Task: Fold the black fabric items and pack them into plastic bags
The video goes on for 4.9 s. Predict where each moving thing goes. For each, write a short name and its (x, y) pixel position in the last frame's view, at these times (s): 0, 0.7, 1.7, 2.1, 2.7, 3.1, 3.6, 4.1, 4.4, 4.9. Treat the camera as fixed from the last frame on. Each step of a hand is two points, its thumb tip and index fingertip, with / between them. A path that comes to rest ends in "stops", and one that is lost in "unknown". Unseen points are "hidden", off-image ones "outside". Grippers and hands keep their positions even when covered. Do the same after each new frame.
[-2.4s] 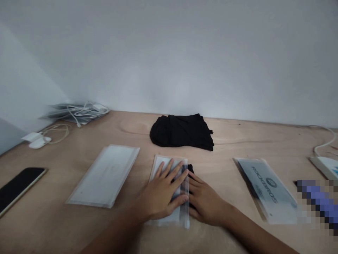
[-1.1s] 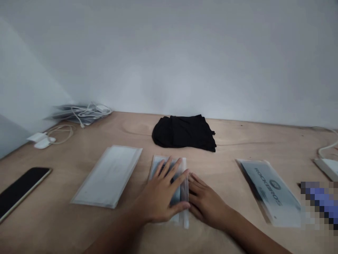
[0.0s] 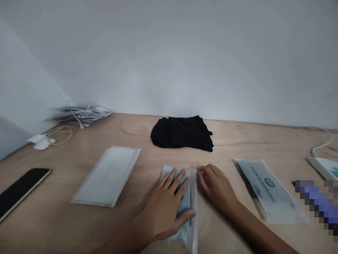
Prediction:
frosted ROCKBROS zip bag: (177, 205) (207, 188) (261, 188) (270, 187) stops
black fabric item: (182, 133) (182, 133) (182, 133) (182, 133) (185, 133) (188, 153) (199, 202) (186, 191) stops
left hand: (195, 214)/(192, 181) (176, 182)/(176, 171) (176, 184)/(175, 173) (168, 156)/(170, 154) (167, 139)/(168, 141) (163, 172)/(166, 177) (158, 198)/(159, 205) (175, 189)/(178, 173) (178, 209)/(183, 183) (166, 193)/(176, 179)
right hand: (200, 175)/(198, 174) (220, 172)/(220, 171) (247, 176)/(244, 162) (233, 158)/(227, 150) (213, 140)/(208, 139) (231, 178)/(221, 176) (241, 200)/(234, 199) (210, 186)/(204, 172) (206, 195)/(199, 177) (202, 193)/(197, 174)

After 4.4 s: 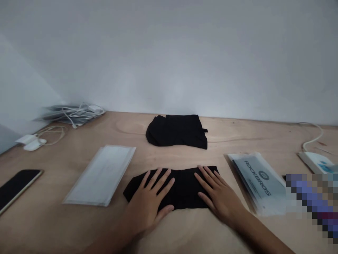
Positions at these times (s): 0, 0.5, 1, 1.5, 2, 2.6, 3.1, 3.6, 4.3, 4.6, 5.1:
black fabric item: (178, 188) (180, 188) (182, 190) (181, 190) (197, 191) (183, 198) (180, 200) (181, 200) (181, 189) (181, 189) (183, 183)
left hand: (173, 206)/(178, 181) (161, 191)/(171, 177) (154, 187)/(154, 185) (150, 189)/(152, 173) (185, 178)/(189, 171) (166, 209)/(168, 205) (163, 233)/(177, 224) (162, 236)/(177, 219) (179, 197)/(184, 177) (178, 199)/(184, 178) (138, 163)/(139, 157)
right hand: (200, 192)/(194, 174) (197, 190)/(192, 172) (190, 191)/(185, 175) (172, 196)/(167, 178) (207, 182)/(200, 174) (192, 237)/(181, 217) (194, 247)/(182, 218) (205, 234)/(186, 222) (190, 197)/(179, 183) (190, 199)/(180, 183) (189, 197)/(188, 183)

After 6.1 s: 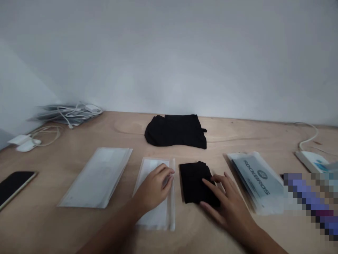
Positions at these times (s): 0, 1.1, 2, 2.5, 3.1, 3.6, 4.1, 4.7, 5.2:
black fabric item: (198, 183) (188, 182) (179, 190) (181, 191) (169, 191) hidden hidden hidden hidden
frosted ROCKBROS zip bag: (155, 193) (159, 187) (163, 192) (163, 193) (161, 192) (159, 190) (169, 205) (171, 190) (172, 184)
left hand: (172, 178)/(176, 177) (171, 180)/(176, 180) (180, 191)/(183, 169) (179, 191)/(181, 169) (177, 188)/(177, 166) (169, 216)/(175, 206) (177, 240)/(186, 210) (186, 193)/(185, 169) (176, 175)/(174, 160)
right hand: (204, 200)/(203, 181) (191, 198)/(176, 181) (178, 208)/(165, 195) (191, 202)/(179, 186) (182, 212)/(178, 214) (182, 212)/(181, 203) (191, 182)/(191, 186) (197, 172)/(196, 172) (188, 176)/(190, 178)

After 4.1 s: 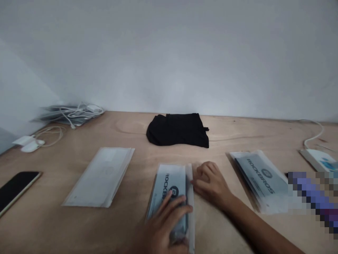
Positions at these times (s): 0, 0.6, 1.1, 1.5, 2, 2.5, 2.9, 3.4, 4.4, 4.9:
frosted ROCKBROS zip bag: (172, 205) (173, 189) (175, 184) (214, 174) (273, 181) (261, 182) (270, 180) stops
black fabric item: (178, 130) (178, 130) (178, 130) (178, 130) (178, 130) (178, 130) (178, 130) (178, 129) (184, 193) (180, 201)
left hand: (180, 240)/(189, 209) (189, 193)/(187, 168) (178, 174)/(176, 160) (172, 171)/(170, 158) (172, 171)/(170, 159) (171, 171)/(171, 159) (161, 153)/(165, 149) (157, 146)/(160, 146) (158, 215)/(166, 192) (151, 170)/(154, 165)
right hand: (194, 181)/(194, 186) (200, 171)/(198, 171) (190, 175)/(192, 178) (228, 160)/(228, 158) (269, 161)/(269, 157) (249, 174)/(243, 163) (225, 155)/(219, 145) (208, 147)/(202, 146) (219, 214)/(210, 198) (206, 218)/(198, 193)

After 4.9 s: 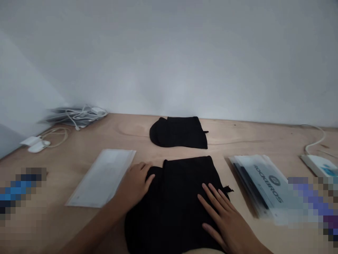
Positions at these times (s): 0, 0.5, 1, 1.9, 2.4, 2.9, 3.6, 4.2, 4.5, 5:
black fabric item: (178, 205) (181, 202) (183, 205) (178, 181) (178, 181) (178, 181) (180, 180) (196, 180) (188, 182) (181, 191)
left hand: (151, 173)/(154, 167) (165, 202)/(169, 194) (140, 229)/(154, 229) (164, 194)/(167, 173) (168, 187)/(169, 169) (145, 179)/(142, 175) (149, 177)/(147, 167) (179, 173)/(186, 171) (169, 188)/(175, 182) (161, 223)/(176, 209)
right hand: (204, 222)/(197, 197) (210, 226)/(204, 204) (241, 236)/(231, 236) (198, 179)/(195, 166) (194, 176)/(194, 160) (198, 174)/(196, 160) (166, 184)/(165, 168) (196, 182)/(191, 173) (194, 201)/(184, 190) (197, 235)/(183, 208)

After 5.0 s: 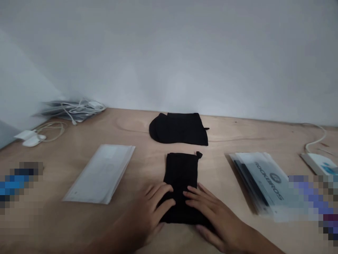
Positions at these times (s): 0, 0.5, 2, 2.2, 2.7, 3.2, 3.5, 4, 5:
black fabric item: (181, 188) (184, 191) (188, 178) (197, 176) (196, 176) (195, 172) (191, 180) (187, 179) (182, 182)
frosted ROCKBROS zip bag: (100, 174) (100, 174) (101, 173) (101, 172) (161, 189) (162, 182) (163, 185) stops
left hand: (161, 219)/(176, 205) (169, 196)/(172, 184) (130, 157)/(127, 156) (128, 159)/(127, 157) (173, 174)/(177, 173) (174, 183)/(179, 181) (176, 182)/(180, 184) (181, 194)/(189, 172) (179, 193)/(179, 165)
right hand: (197, 231)/(183, 205) (202, 198)/(196, 184) (180, 197)/(176, 172) (189, 192)/(185, 169) (190, 192)/(185, 170) (194, 185)/(184, 168) (192, 196)/(177, 180) (182, 193)/(172, 173) (182, 203)/(168, 182)

